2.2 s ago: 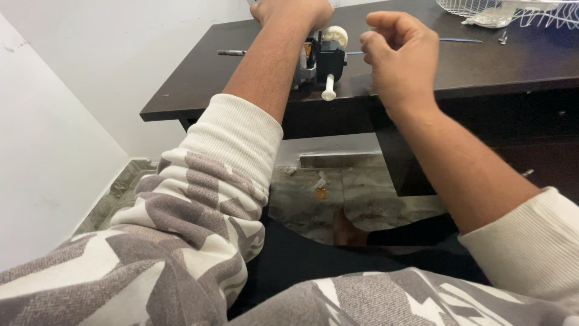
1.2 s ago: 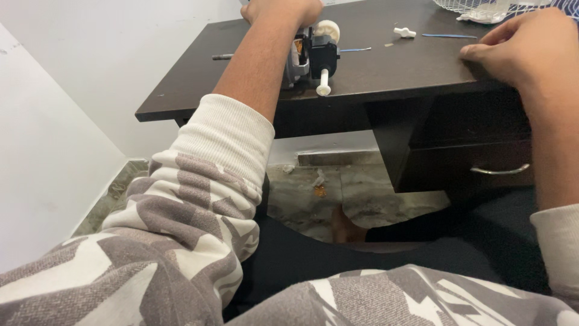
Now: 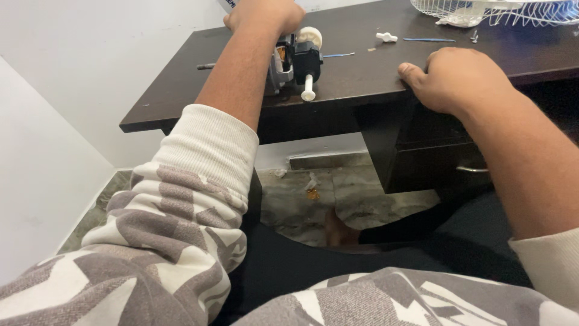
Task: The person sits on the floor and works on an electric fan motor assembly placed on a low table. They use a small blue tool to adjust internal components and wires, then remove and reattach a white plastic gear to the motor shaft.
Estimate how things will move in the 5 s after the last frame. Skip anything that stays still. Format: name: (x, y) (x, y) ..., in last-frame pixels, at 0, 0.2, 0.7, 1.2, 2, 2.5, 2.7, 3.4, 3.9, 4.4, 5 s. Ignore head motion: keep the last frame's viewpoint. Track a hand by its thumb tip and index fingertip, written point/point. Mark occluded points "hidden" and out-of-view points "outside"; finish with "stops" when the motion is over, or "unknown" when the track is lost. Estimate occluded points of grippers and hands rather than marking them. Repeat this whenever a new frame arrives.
left hand: (291, 20)/(279, 20) (294, 17)/(280, 19) (293, 17)/(278, 17) (292, 23)/(274, 5) (291, 22)/outside (293, 21)/outside (291, 23)/outside (292, 23)/(277, 12) (295, 22)/(276, 8) (291, 22)/(280, 23) (292, 17)/(276, 20)
right hand: (404, 68)/(436, 85) (410, 65)/(436, 78) (428, 55)/(447, 53) (433, 63)/(447, 64) (436, 61)/(451, 55) (439, 60)/(458, 48) (438, 60)/(458, 47) (434, 59)/(454, 45) (435, 60)/(454, 45) (438, 62)/(456, 60) (379, 69)/(386, 58)

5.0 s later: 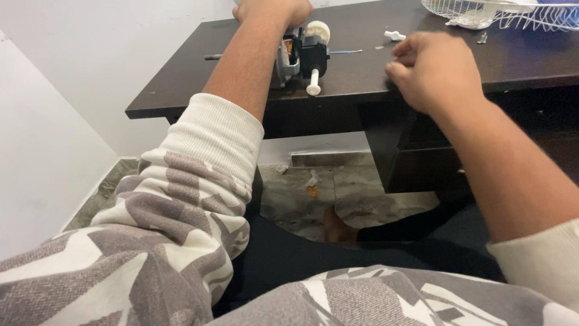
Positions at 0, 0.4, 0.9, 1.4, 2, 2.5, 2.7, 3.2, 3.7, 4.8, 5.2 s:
electric fan motor assembly: (298, 57) (299, 56) (298, 57) (299, 57) (285, 55) (274, 53) (271, 50) (269, 52) (273, 49) (294, 64) (292, 64)
thin blue tool with metal tip: (343, 52) (343, 52) (343, 52) (343, 52) (343, 67) (348, 93) (350, 94) (355, 74) (347, 42) (335, 47) (334, 45)
left hand: (304, 10)/(288, 12) (301, 10)/(289, 12) (305, 12)/(287, 4) (307, 9)/(290, 10) (303, 8)/(288, 11) outside/(284, 17) outside/(284, 18) outside/(284, 5) (280, 4)/(278, 22) (323, 17)/(305, 18) (323, 18)/(303, 18)
right hand: (391, 66)/(399, 54) (328, 22)/(329, 27) (323, 34)/(323, 44) (363, 37)/(365, 32) (352, 78)/(359, 67) (358, 107)/(366, 93) (359, 101)/(368, 98) (365, 83)/(375, 83) (358, 48)/(362, 53) (349, 39)/(340, 51) (345, 39)/(337, 50)

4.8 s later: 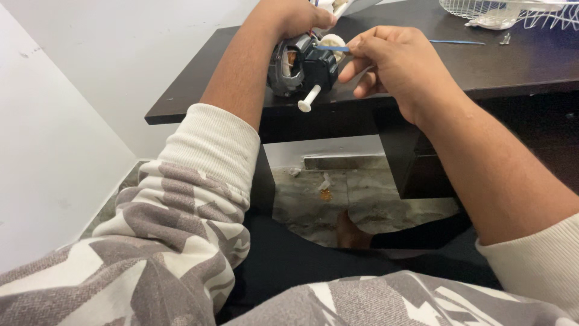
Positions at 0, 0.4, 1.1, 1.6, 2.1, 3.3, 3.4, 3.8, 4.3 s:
right hand: (356, 40)/(347, 53) (352, 41)/(344, 53) (350, 40)/(345, 52) (352, 41)/(346, 53) (348, 34)/(341, 55) (342, 50)/(351, 52) stops

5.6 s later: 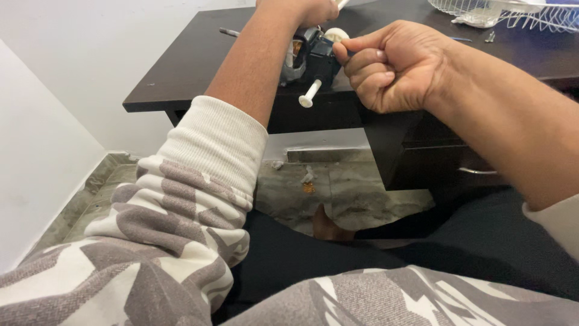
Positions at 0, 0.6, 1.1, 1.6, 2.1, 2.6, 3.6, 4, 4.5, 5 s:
thin blue tool with metal tip: (331, 43) (333, 48) (334, 47) (330, 41) (332, 43) (328, 42) (341, 39) (342, 49) (334, 43) (345, 39)
right hand: (346, 43)/(344, 49) (342, 50)/(346, 61) (345, 45)/(341, 68) (336, 42)/(344, 74) (339, 51)/(353, 59) (340, 50)/(365, 52) (350, 30)/(346, 52) (350, 42)/(354, 50) (345, 38)/(350, 48) (358, 32)/(364, 47)

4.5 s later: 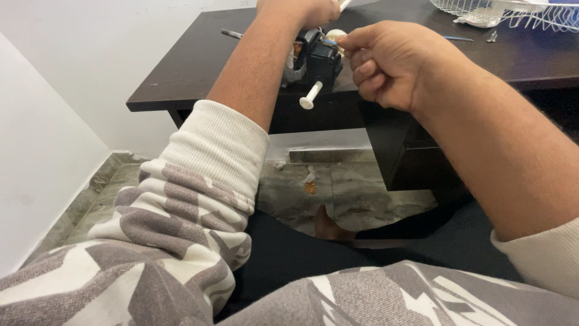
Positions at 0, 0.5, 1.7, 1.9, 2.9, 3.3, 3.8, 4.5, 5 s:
electric fan motor assembly: (309, 58) (310, 57) (305, 53) (303, 50) (310, 54) (309, 54) (310, 53) (301, 50) (300, 53)
thin blue tool with metal tip: (333, 43) (343, 39) (336, 31) (335, 31) (338, 43) (338, 44) (328, 34) (339, 28) (337, 32)
left hand: (332, 10)/(318, 18) (333, 11)/(318, 17) (323, 16)/(312, 8) (323, 18)/(311, 7) (329, 16)/(319, 13) (329, 15)/(316, 12) (326, 15)/(314, 11) (322, 19)/(308, 5) (322, 19)/(307, 3)
right hand: (344, 38)/(349, 47) (357, 32)/(363, 47) (352, 17)/(348, 28) (353, 20)/(347, 36) (346, 39)/(347, 46) (347, 39)/(348, 43) (339, 30)/(349, 33) (353, 4)/(351, 43) (342, 17)/(347, 44)

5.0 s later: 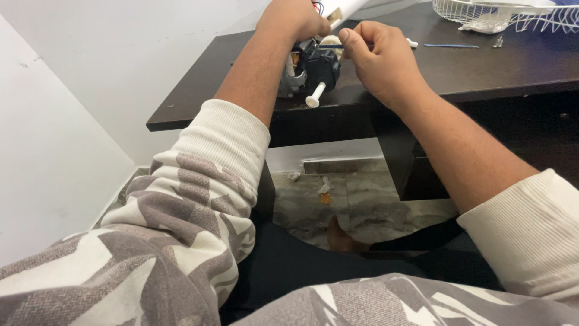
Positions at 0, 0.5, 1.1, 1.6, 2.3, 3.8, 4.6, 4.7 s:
right hand: (343, 33)/(349, 57) (343, 33)/(348, 58) (341, 37)/(346, 52) (353, 48)/(353, 48) (356, 38)/(350, 52) (344, 45)/(352, 62) (349, 51)/(348, 48) (352, 49)/(350, 48)

